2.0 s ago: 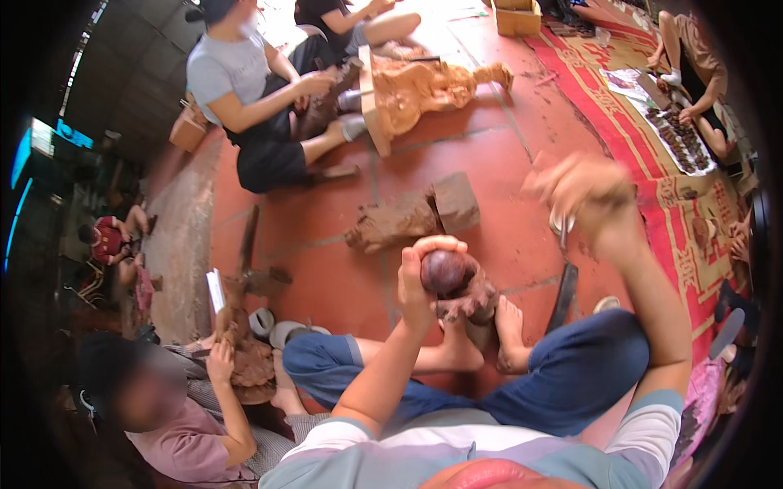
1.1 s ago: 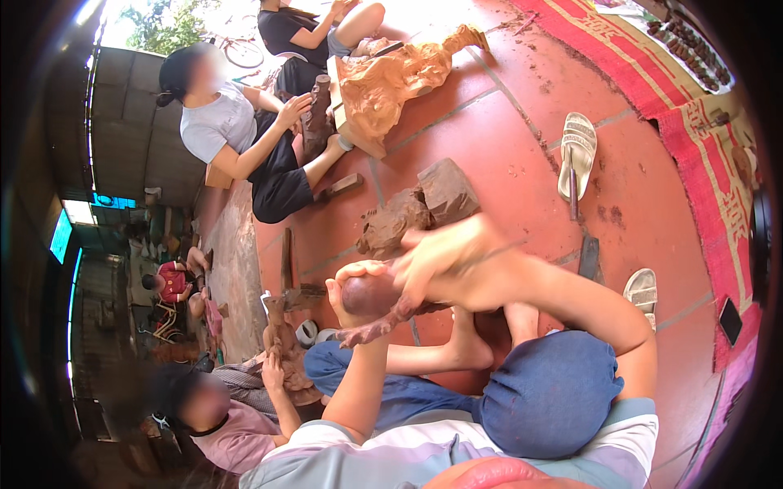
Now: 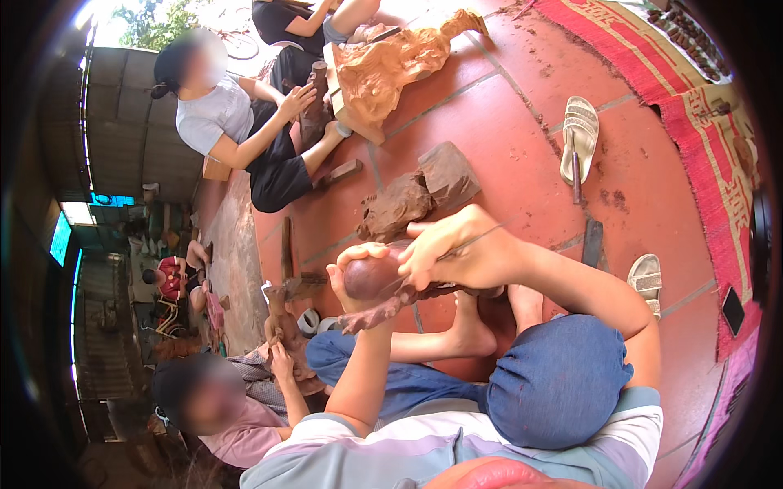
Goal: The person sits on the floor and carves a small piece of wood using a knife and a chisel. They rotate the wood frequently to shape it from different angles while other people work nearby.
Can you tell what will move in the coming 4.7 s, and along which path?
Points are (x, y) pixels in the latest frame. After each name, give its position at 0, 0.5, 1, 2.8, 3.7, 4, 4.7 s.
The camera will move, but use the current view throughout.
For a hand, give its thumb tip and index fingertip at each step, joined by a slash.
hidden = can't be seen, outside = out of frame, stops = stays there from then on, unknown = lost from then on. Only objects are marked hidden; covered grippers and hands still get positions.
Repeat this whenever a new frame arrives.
long flat metal carving blade: (465, 244) (519, 198) (467, 231) (373, 185) (391, 179) (442, 165) (493, 289)
left hand: (324, 269)/(362, 257) (328, 267)/(363, 253) (328, 262)/(365, 246) outside unknown
right hand: (426, 274)/(423, 287) (461, 213)/(467, 223) (430, 250)/(431, 258) (348, 232)/(344, 227) (351, 213)/(347, 199) (387, 184)/(383, 184) (450, 282)/(453, 269)

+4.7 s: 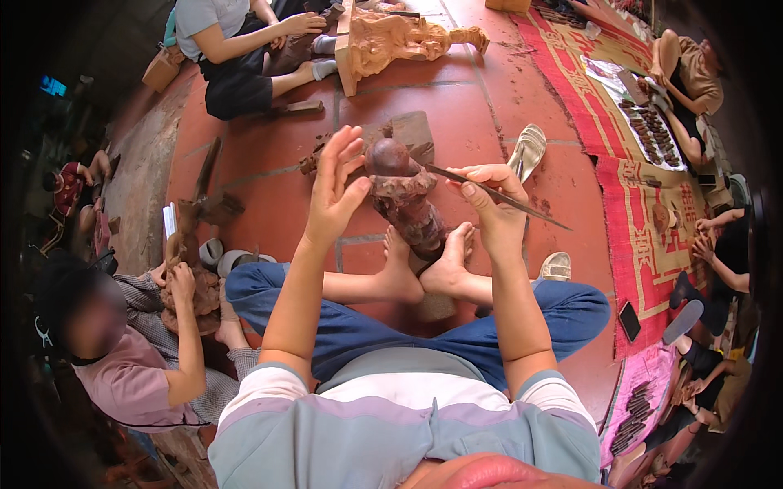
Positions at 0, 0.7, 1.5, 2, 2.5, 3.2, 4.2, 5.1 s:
long flat metal carving blade: (499, 197) (520, 152) (463, 160) (491, 119) (464, 150) (475, 122) (472, 140) (457, 132)
left hand: (363, 181)/(344, 128) (354, 158)/(390, 142) (357, 164)/(392, 148) (355, 156)/(389, 141) (354, 141)/(389, 141) (361, 143)/(397, 144) (355, 145)/(391, 142) (350, 140)/(388, 139)
right hand: (463, 185)/(470, 175) (486, 144)/(491, 143) (428, 161)/(434, 156) (454, 115)/(458, 118) (405, 159)/(414, 153) (415, 139)/(424, 140) (408, 154)/(419, 152) (398, 158)/(407, 156)

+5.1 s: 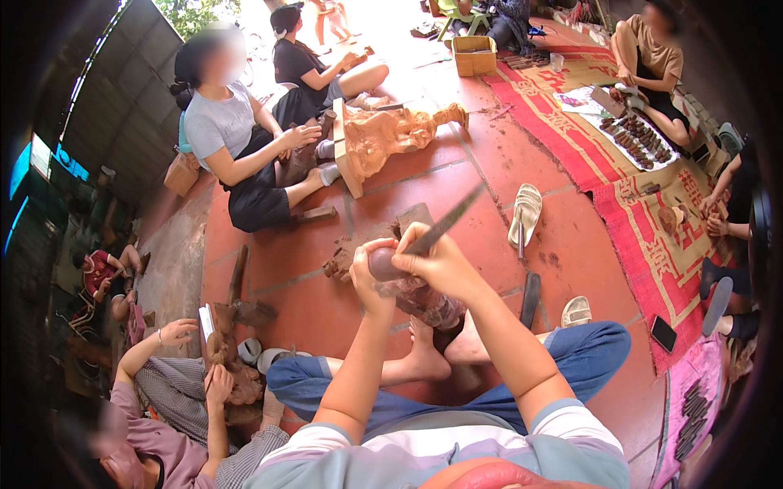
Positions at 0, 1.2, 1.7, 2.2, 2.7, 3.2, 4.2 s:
long flat metal carving blade: (443, 225) (519, 256) (485, 256) (455, 239) (451, 227) (454, 217) (509, 232)
left hand: (357, 250)/(389, 242) (410, 266)/(404, 247) (350, 243)/(394, 242) (352, 245)/(396, 242) (351, 248)/(392, 243) (355, 249)/(394, 241) (353, 247)/(385, 228)
right hand: (397, 260)/(405, 256) (485, 255)/(486, 252) (440, 263)/(441, 254) (405, 258)/(412, 255) (406, 257)/(414, 253) (407, 241)/(415, 242) (477, 235)/(477, 239)

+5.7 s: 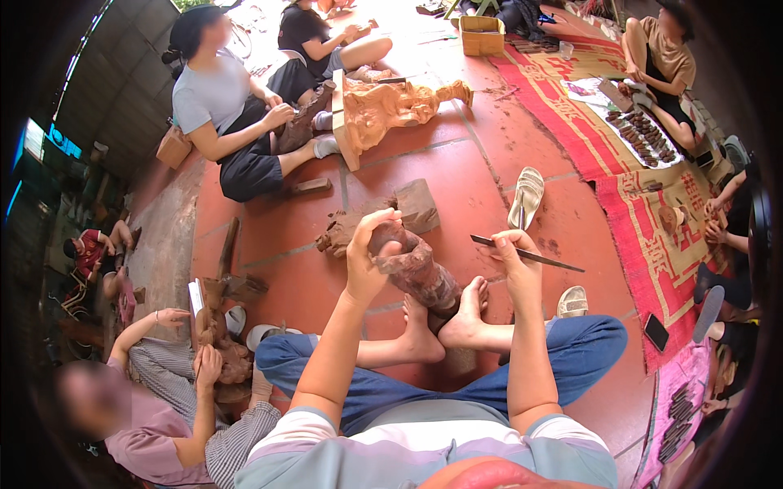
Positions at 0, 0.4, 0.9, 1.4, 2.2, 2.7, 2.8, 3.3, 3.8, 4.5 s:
dark reddish carved wooden figurine: (416, 270) (413, 267) (414, 265) (414, 267) (407, 267) (405, 265) (400, 265) (403, 260) (412, 257) (410, 259)
long flat metal carving blade: (527, 254) (468, 227) (453, 222) (458, 222) (512, 261) (494, 252) (477, 241) (452, 212) (443, 179) (394, 173)
left hand: (401, 243)/(389, 213) (362, 248)/(381, 213) (350, 254)/(381, 224) (350, 255)/(381, 225) (407, 253)/(386, 215) (351, 247)/(372, 226) (355, 251)/(375, 230) (373, 242)/(391, 226) (430, 276)/(397, 224) (433, 272)/(397, 225)
right hand: (498, 239)/(495, 240) (432, 234)/(433, 228) (410, 239)/(418, 236) (415, 238)/(422, 233) (484, 256)/(482, 248) (467, 249)/(468, 236) (448, 242)/(447, 228) (431, 216)/(430, 208) (408, 199)/(410, 206) (386, 236)/(383, 233)

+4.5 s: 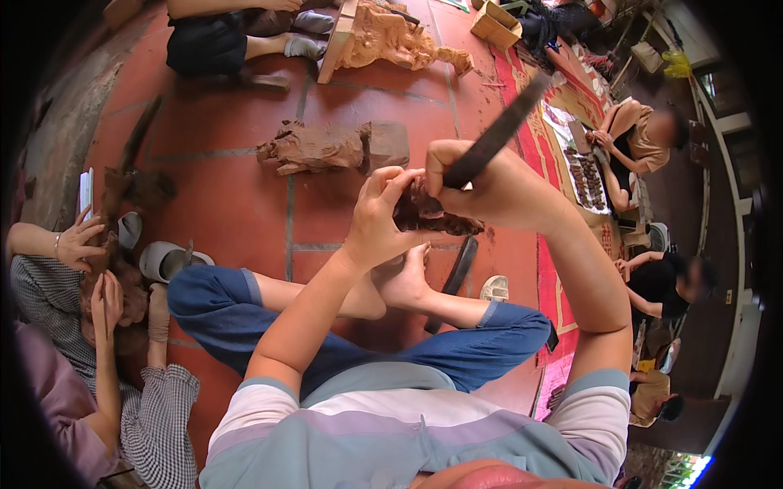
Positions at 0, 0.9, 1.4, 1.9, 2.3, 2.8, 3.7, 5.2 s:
dark reddish carved wooden figurine: (418, 214) (422, 214) (413, 216) (404, 223) (404, 215) (407, 215) (411, 212) (392, 211)
long flat metal carving blade: (497, 134) (434, 103) (427, 121) (413, 141) (445, 101) (412, 103) (454, 85) (462, 275)
left hand: (438, 235)/(420, 173) (433, 233)/(417, 172) (425, 231)/(406, 164) (425, 230)/(406, 172) (422, 227)/(406, 173) (419, 226)/(405, 174) (420, 228)/(407, 170) (369, 295)/(372, 267)
right hand: (446, 189)/(448, 185) (435, 181)/(433, 175) (421, 183)/(420, 181) (414, 186)/(413, 182) (430, 166)/(431, 163) (413, 172)/(411, 162) (445, 121)/(447, 118) (455, 269)/(450, 265)

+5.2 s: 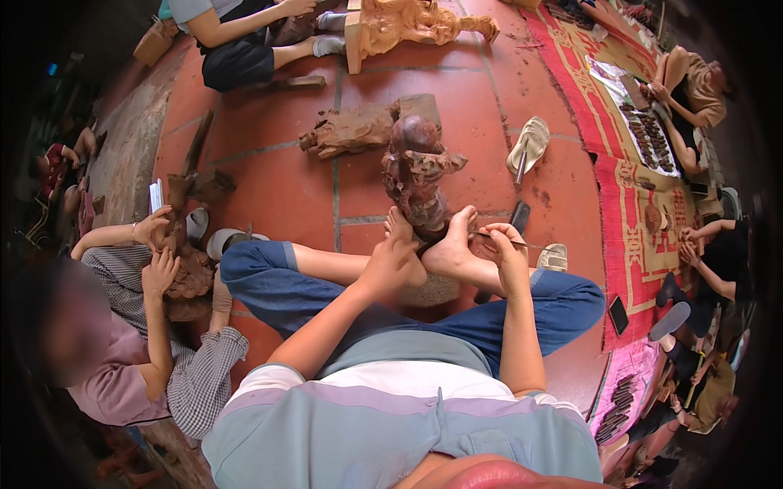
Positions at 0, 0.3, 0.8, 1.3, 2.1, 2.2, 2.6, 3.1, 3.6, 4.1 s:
dark reddish carved wooden figurine: (417, 175) (417, 175) (417, 175) (417, 175) (429, 174) (423, 169) (412, 169) (418, 169) (424, 187) (427, 192)
long flat metal carving blade: (502, 238) (525, 250) (641, 302) (624, 250) (573, 226) (568, 223) (554, 218) (543, 223) (564, 218) (562, 206)
left hand: (410, 262)/(411, 235) (382, 242)/(386, 224) (235, 212)/(231, 185) (337, 171)/(348, 97) (443, 140)/(444, 130) (443, 135)/(432, 124) (438, 151)/(427, 135) (430, 152)/(432, 124) (442, 181)/(454, 159) (443, 190)/(457, 174)
right hand: (493, 231)/(488, 228) (507, 240)/(510, 225) (649, 288)/(647, 264) (630, 237)/(612, 205) (550, 223)/(535, 215) (547, 216)/(533, 209) (538, 199)/(525, 194) (550, 212)/(543, 202) (565, 211)/(564, 205) (562, 199)/(559, 193)

